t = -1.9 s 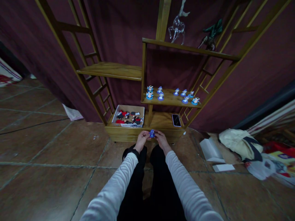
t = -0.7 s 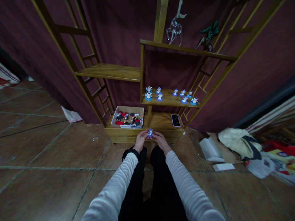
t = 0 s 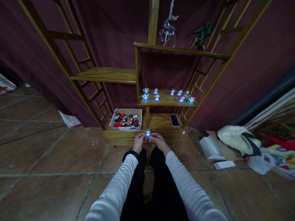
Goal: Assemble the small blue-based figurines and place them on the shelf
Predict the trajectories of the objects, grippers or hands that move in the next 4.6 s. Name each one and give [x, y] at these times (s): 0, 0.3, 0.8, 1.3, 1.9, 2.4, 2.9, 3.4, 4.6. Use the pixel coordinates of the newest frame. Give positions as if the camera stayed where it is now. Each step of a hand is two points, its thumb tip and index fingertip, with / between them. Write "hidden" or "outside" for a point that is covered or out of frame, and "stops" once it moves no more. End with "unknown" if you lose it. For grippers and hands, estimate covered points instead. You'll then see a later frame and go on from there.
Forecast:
left hand: [146, 134]/[146, 134] [147, 134]/[147, 134] [149, 134]/[149, 134] [150, 137]/[150, 133] [150, 137]/[147, 134] [151, 138]/[148, 134] stops

